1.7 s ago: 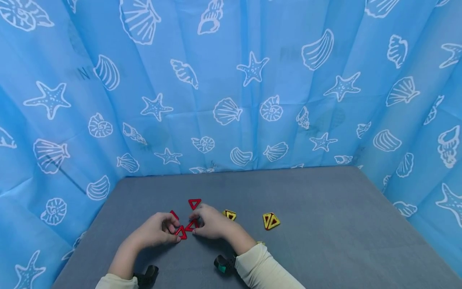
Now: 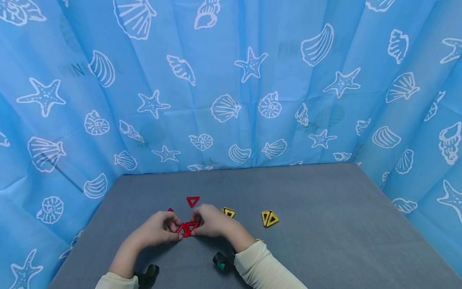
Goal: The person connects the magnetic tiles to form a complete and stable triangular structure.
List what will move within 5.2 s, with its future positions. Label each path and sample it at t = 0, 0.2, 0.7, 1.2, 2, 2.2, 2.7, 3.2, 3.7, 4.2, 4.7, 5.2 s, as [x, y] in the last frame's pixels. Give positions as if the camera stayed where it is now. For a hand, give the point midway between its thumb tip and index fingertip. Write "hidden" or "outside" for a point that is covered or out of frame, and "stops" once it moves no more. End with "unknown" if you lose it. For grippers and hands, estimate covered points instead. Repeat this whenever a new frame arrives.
red and yellow triangular magnetic tile: [170, 214] [170, 214] [170, 214] [170, 214] [170, 215] [170, 216] [170, 217] [171, 219] [176, 224] [177, 225] [179, 227] [179, 229]
left hand: [186, 233] [186, 233] [181, 229] [168, 211] [172, 213] [172, 211] [173, 216] [174, 221] [178, 225] [179, 225] [180, 228] [182, 229]

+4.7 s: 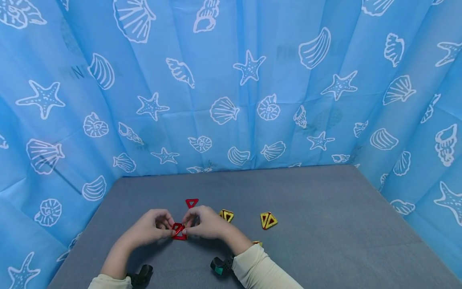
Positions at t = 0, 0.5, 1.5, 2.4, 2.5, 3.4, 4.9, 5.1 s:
red and yellow triangular magnetic tile: [191, 203] [191, 203] [191, 203] [191, 203] [191, 203] [192, 203] [172, 218] [174, 222]
left hand: [179, 230] [180, 231] [181, 228] [181, 225] [180, 224] [192, 198] [176, 215] [178, 219]

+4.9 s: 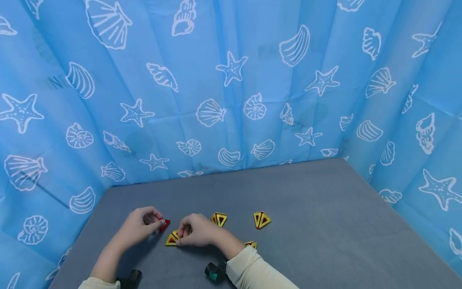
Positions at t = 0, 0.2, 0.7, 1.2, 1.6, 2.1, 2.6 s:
red and yellow triangular magnetic tile: [163, 225] [166, 229] [170, 231] [170, 233] [170, 234] hidden hidden
right hand: [183, 241] [183, 241] [183, 241] [183, 241] [183, 240] [181, 238] [189, 215]

